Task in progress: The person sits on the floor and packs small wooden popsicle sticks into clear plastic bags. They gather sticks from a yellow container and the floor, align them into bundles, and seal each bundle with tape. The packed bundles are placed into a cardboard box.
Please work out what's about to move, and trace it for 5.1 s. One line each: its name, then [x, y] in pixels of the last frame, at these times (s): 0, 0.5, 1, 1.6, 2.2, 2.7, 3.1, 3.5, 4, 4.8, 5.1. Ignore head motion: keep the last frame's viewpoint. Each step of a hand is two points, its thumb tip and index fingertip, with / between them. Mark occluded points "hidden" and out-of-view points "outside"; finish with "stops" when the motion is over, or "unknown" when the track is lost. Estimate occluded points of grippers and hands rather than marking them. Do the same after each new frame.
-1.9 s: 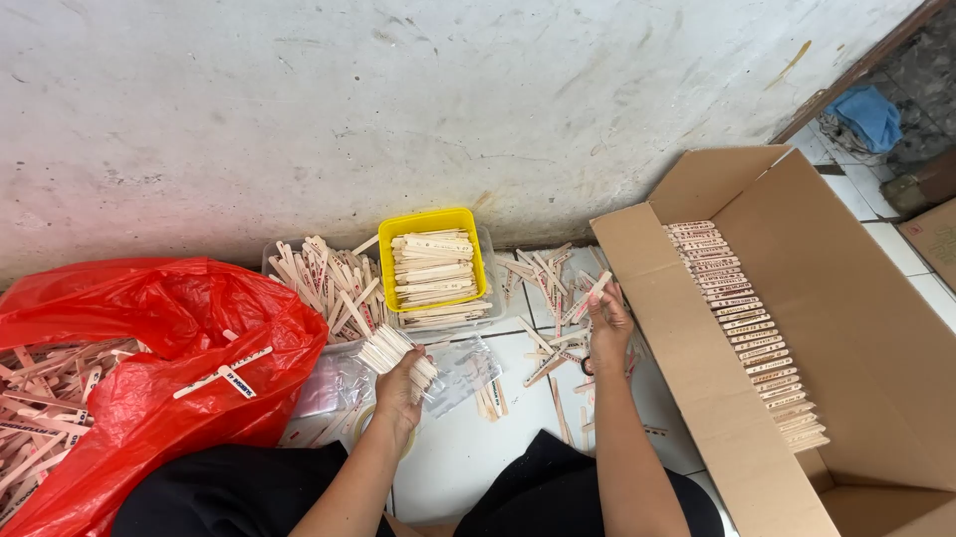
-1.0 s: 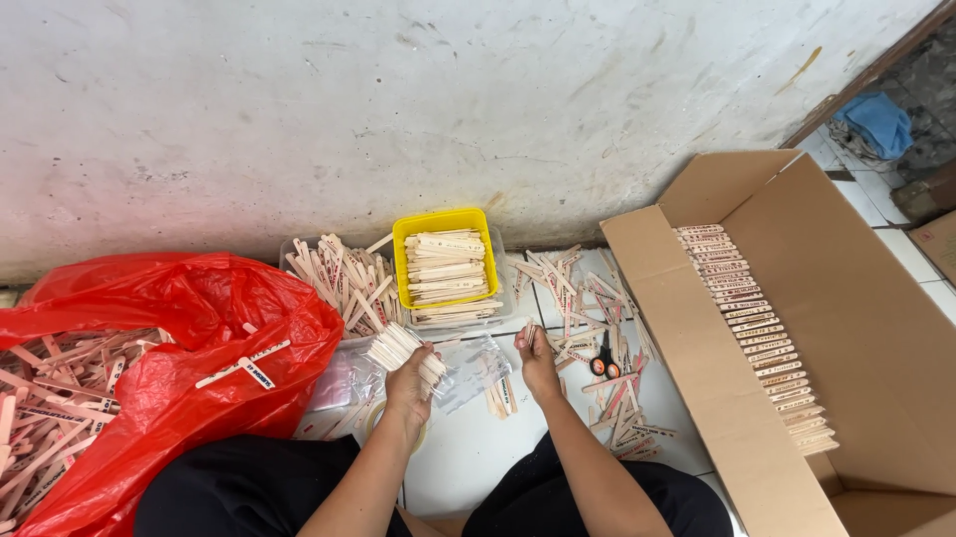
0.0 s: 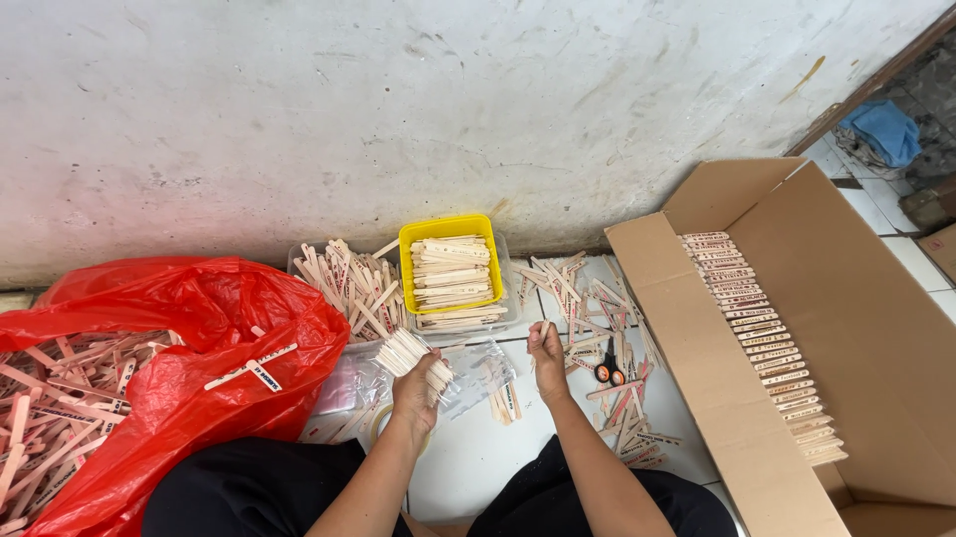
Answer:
clear bag of popsicle sticks: [414, 361] [412, 355] [407, 359] [418, 357] [430, 362] [448, 363] [450, 365] [447, 366] [433, 361] [462, 375] [479, 385]
wooden popsicle stick: [542, 333] [524, 323] [458, 376] [463, 365] [474, 373] hidden hidden hidden hidden hidden hidden
wooden popsicle stick: hidden hidden hidden hidden hidden hidden hidden hidden [537, 341] [525, 396] [517, 357]
left hand: [442, 352]/[431, 357] [438, 344]/[430, 349] [428, 338]/[427, 342] [449, 349]/[433, 345] [464, 362]/[447, 353] [478, 370]/[472, 361] [466, 359]/[468, 357] [465, 361]/[462, 357] [449, 351]/[438, 352] [488, 379]/[472, 372] [509, 399]/[491, 383]
right hand: [534, 329]/[531, 331] [523, 331]/[519, 346] [486, 389]/[481, 403] [481, 380]/[469, 385] [482, 403]/[475, 359] [480, 387]/[484, 363] [467, 402]/[480, 353] [452, 416]/[472, 352] [543, 349]/[545, 329] [572, 327]/[553, 334] [547, 330]/[528, 337]

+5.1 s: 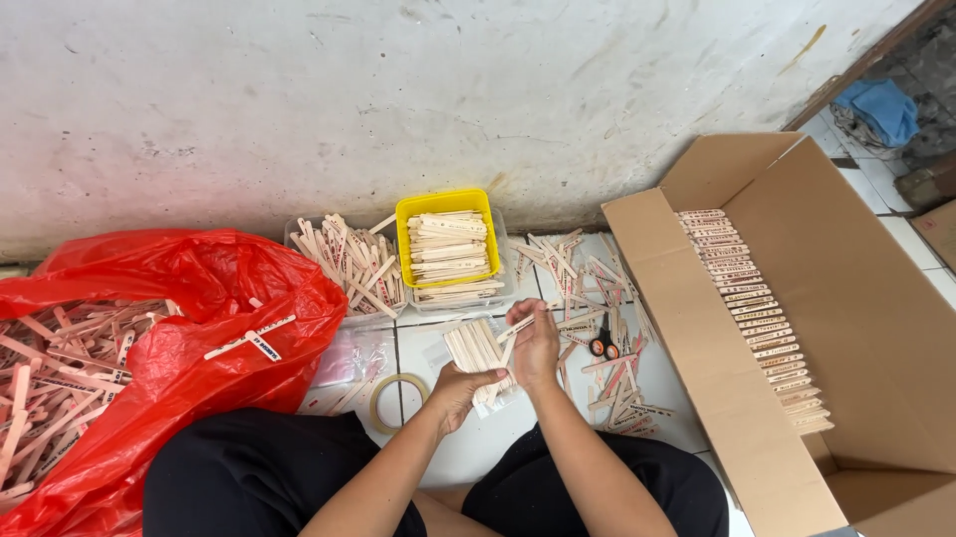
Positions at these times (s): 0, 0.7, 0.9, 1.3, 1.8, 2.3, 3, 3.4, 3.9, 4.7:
clear bag of popsicle sticks: [478, 357] [451, 339] [443, 334] [440, 334] [434, 335] [434, 335] [433, 331] [343, 245] [329, 233] [331, 234]
wooden popsicle stick: [515, 328] [537, 289] [543, 332] [562, 364] hidden hidden hidden hidden hidden hidden
wooden popsicle stick: hidden hidden hidden hidden [567, 322] [540, 328] [539, 326] hidden hidden hidden
left hand: [508, 370]/[490, 355] [466, 333]/[456, 334] [459, 325]/[451, 328] [454, 325]/[446, 326] [448, 327]/[440, 327] [448, 327]/[439, 328] [444, 323]/[441, 324] [336, 231]/[351, 242] [317, 220]/[339, 231] [322, 217]/[341, 230]
right hand: [546, 302]/[526, 309] [535, 306]/[521, 311] [544, 311]/[523, 320] [564, 357]/[569, 353] [564, 344]/[571, 346] [537, 324]/[526, 327] [538, 330]/[543, 322] [478, 260]/[466, 249] [452, 251]/[439, 240] [448, 225]/[446, 223]

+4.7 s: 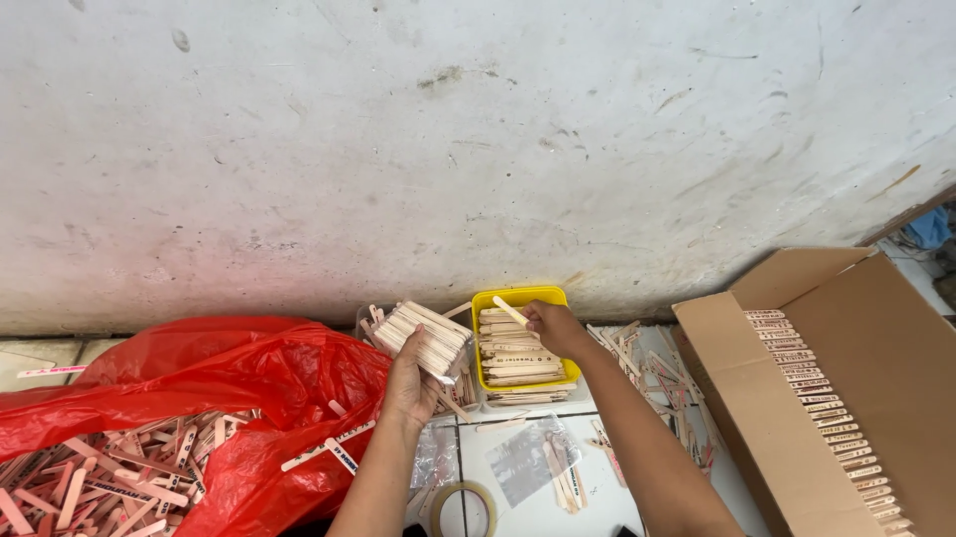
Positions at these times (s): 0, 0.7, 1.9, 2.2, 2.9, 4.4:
clear bag of popsicle sticks: [423, 339] [422, 340] [443, 338] [453, 346] [480, 382] [533, 419]
printed wooden popsicle stick: [511, 312] [508, 327] [522, 311] [544, 391] [548, 437] hidden
wooden popsicle stick: hidden hidden [543, 321] [576, 391] [597, 443] [587, 453]
left hand: [421, 324]/[428, 332] [422, 325]/[428, 333] [460, 354]/[451, 334] [469, 359]/[466, 340] [503, 406]/[493, 378] [548, 451]/[516, 445]
right hand: [528, 325]/[525, 322] [520, 346]/[516, 342] [540, 329]/[542, 326] [565, 409]/[563, 412] [584, 450]/[582, 459] [553, 462]/[572, 459]

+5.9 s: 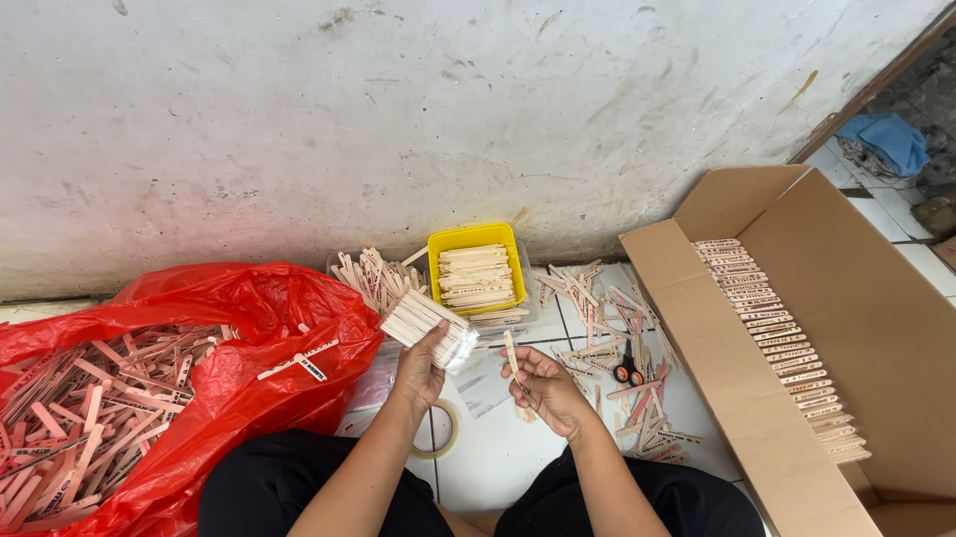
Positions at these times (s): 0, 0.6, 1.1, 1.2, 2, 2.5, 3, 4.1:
clear bag of popsicle sticks: [429, 328] [406, 308] [386, 284] [387, 282] [390, 282] [393, 282] [411, 285] [459, 348]
wooden popsicle stick: [512, 359] [502, 308] hidden hidden hidden hidden hidden hidden
wooden popsicle stick: hidden hidden hidden hidden hidden [473, 244] [487, 306] [495, 351]
left hand: [449, 322]/[439, 315] [422, 293]/[420, 292] [400, 273]/[403, 276] [400, 269]/[403, 273] [402, 269]/[402, 272] [405, 270]/[401, 273] [422, 272]/[421, 273] [479, 345]/[477, 336]
right hand: [516, 376]/[504, 354] [510, 325]/[503, 300] [491, 255]/[483, 248] [485, 259]/[478, 247] [487, 272]/[482, 265] [480, 255]/[478, 253] [499, 313]/[495, 310] [515, 373]/[513, 341]

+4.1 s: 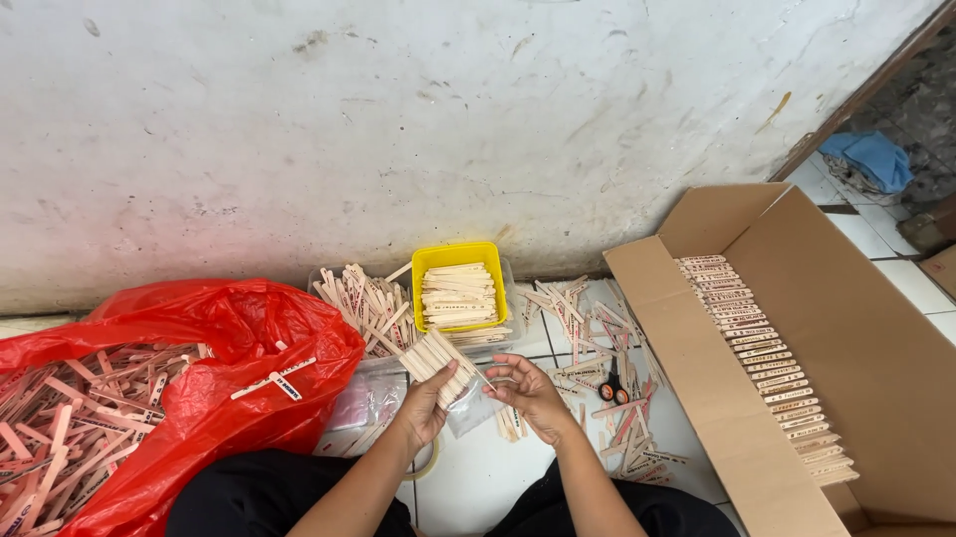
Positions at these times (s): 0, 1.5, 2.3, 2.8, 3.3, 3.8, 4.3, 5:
clear bag of popsicle sticks: [438, 367] [394, 347] [406, 346] [414, 350] [414, 359] stops
few printed popsicle sticks: hidden [561, 378] [532, 380] [548, 367] [462, 398] [458, 397] [469, 395] [478, 390]
left hand: [457, 364]/[457, 354] [416, 336]/[406, 333] [426, 343]/[414, 337] [435, 349]/[425, 343] [437, 354]/[427, 351] stops
right hand: [493, 393]/[492, 360] [581, 391]/[577, 369] [531, 387]/[539, 384] [545, 363]/[542, 369] [459, 398]/[466, 407] [456, 403]/[457, 406] [466, 394]/[469, 400] [460, 415]/[464, 396]

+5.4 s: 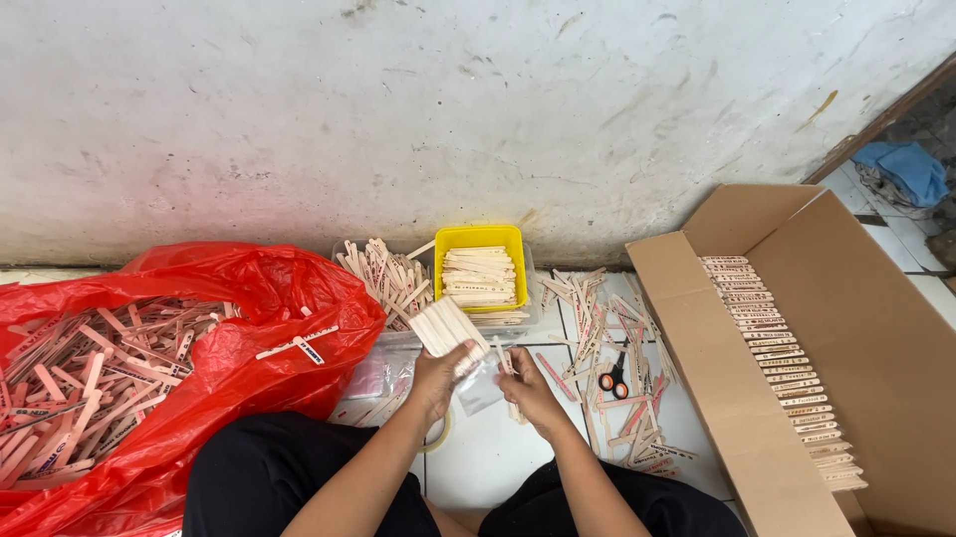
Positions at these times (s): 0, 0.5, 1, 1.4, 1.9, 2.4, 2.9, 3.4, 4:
clear bag of popsicle sticks: [450, 333] [428, 332] [428, 331] [433, 333] [437, 331] [438, 333] [437, 333] [443, 336] [434, 330]
few printed popsicle sticks: [505, 362] [481, 375] [485, 370] [486, 375] stops
left hand: [474, 342]/[457, 336] [452, 330]/[440, 322] [451, 329]/[443, 323] [457, 334]/[445, 322] [462, 338]/[451, 330] [462, 337]/[449, 328] [464, 339]/[453, 331] [467, 342]/[452, 336] [457, 332]/[444, 325]
right hand: [493, 377]/[499, 360] [478, 378]/[496, 391] [486, 376]/[496, 386] [483, 377]/[492, 387] [483, 381]/[493, 390] [487, 378]/[496, 388] [483, 380]/[492, 388] [482, 380]/[488, 384] [487, 385]/[498, 392]

